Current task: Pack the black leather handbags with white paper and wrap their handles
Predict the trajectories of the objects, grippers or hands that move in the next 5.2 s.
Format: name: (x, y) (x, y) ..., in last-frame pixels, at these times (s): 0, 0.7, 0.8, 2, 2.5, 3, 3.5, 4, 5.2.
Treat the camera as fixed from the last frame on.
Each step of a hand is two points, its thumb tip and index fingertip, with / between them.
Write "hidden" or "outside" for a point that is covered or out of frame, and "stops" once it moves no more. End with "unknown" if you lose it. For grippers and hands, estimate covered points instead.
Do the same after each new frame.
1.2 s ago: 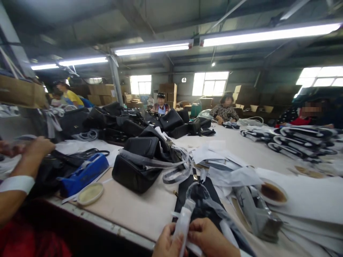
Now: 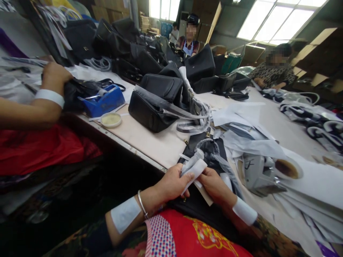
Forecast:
coiled strap with white paper wrap: (194, 169) (194, 169) (194, 169) (197, 172) (198, 172) (193, 168) (194, 170) (191, 171) (190, 176)
left hand: (195, 173)/(190, 175) (196, 174)/(190, 177) (197, 175)/(190, 178) (197, 182)/(194, 178) (194, 177)/(189, 180) (193, 172)/(188, 179) (193, 174)/(189, 179) (192, 176)/(188, 179) (196, 184)/(193, 187)
right hand: (191, 174)/(189, 175) (196, 176)/(193, 178) (194, 173)/(192, 176) (192, 167)/(193, 169) (200, 179)/(196, 182) (201, 183)/(194, 178) (207, 185)/(197, 184) (210, 176)/(198, 174) (196, 189)/(189, 176)

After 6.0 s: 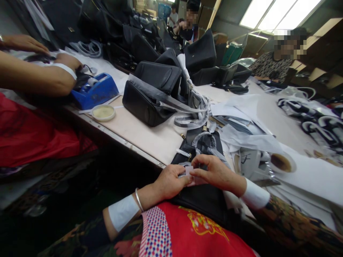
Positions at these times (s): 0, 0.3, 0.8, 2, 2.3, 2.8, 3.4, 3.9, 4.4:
left hand: (192, 178)/(190, 183) (191, 179)/(186, 184) (193, 181)/(190, 183) (195, 176)/(192, 176) (197, 174)/(191, 172) (195, 175)/(189, 171) (191, 176)/(192, 177) (190, 178)/(191, 178) (190, 179)/(188, 180)
right hand: (192, 170)/(192, 170) (190, 170)/(190, 174) (189, 175)/(192, 178) (278, 168)/(276, 163) (288, 174)/(283, 178) (284, 185)/(282, 190) (260, 187)/(259, 192) (191, 172)/(197, 183) (192, 172)/(196, 182)

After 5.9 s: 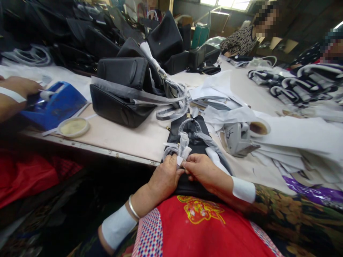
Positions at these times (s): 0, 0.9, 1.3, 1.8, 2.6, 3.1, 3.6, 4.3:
coiled strap with white paper wrap: (181, 155) (177, 152) (177, 151) (175, 152) (174, 155) (177, 151) (174, 153) (185, 148)
left hand: (181, 168)/(180, 158) (175, 163)/(177, 165) (176, 162)/(178, 164) (176, 159)/(177, 163) (172, 156)/(175, 162) (180, 164)/(173, 153) (174, 155)/(169, 142) (181, 148)/(184, 142)
right hand: (182, 164)/(183, 169) (178, 162)/(181, 168) (178, 160)/(183, 167) (178, 159)/(182, 164) (175, 160)/(175, 164) (182, 167)/(173, 161) (235, 156)/(226, 150) (302, 160)/(297, 155)

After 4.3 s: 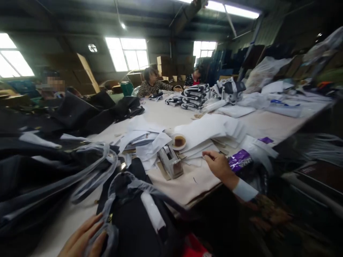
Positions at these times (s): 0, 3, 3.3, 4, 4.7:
coiled strap with white paper wrap: (106, 232) hidden hidden (95, 232) (86, 247)
white packing sheet: hidden (270, 119) (232, 123) (200, 109) (137, 222)
right hand: (205, 156)/(202, 154) (260, 128)/(266, 129) (238, 129)/(240, 129) (216, 120)/(214, 118) (145, 207)/(149, 197)

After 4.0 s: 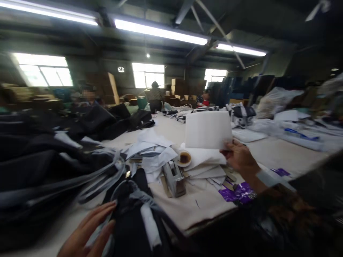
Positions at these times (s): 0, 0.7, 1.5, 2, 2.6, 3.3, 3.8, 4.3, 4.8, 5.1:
coiled strap with white paper wrap: (102, 230) (91, 245) outside outside (91, 251) stops
white packing sheet: (208, 130) (146, 225) (136, 231) (134, 249) (110, 255) (114, 247) (113, 247) (119, 250) (128, 238) (124, 238)
long black handle in translucent sleeve: (166, 221) hidden hidden hidden hidden hidden hidden hidden (178, 240) (161, 240)
left hand: (116, 222)/(117, 209) (93, 245)/(99, 235) outside/(88, 253) outside outside outside outside outside outside outside
right hand: (223, 141)/(221, 140) (148, 216)/(152, 208) (134, 221)/(137, 213) (130, 244)/(142, 237) (148, 233)/(154, 219) (149, 220)/(151, 211) (148, 228)/(149, 204) (144, 229)/(140, 224) (152, 210)/(155, 210) (149, 229)/(158, 242)

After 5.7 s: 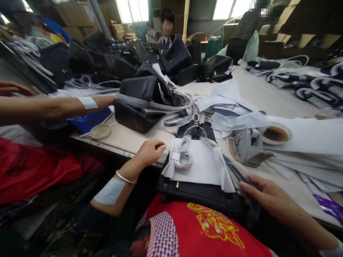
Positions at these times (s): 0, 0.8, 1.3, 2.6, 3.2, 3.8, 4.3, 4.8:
long black handle in translucent sleeve: (241, 180) (234, 178) (241, 177) (238, 156) (183, 108) (185, 59) (189, 69) (196, 64)
left hand: (166, 147)/(166, 147) (181, 143)/(184, 143) (181, 142)/(184, 140) (232, 118)/(235, 128) (210, 43)/(213, 58) unknown
right hand: (236, 185)/(240, 193) (227, 184)/(233, 190) (232, 179)/(237, 184) (233, 149)/(227, 153) (224, 135)/(219, 133) (201, 144)/(200, 143) (197, 121)/(196, 123) (201, 100)/(205, 105)

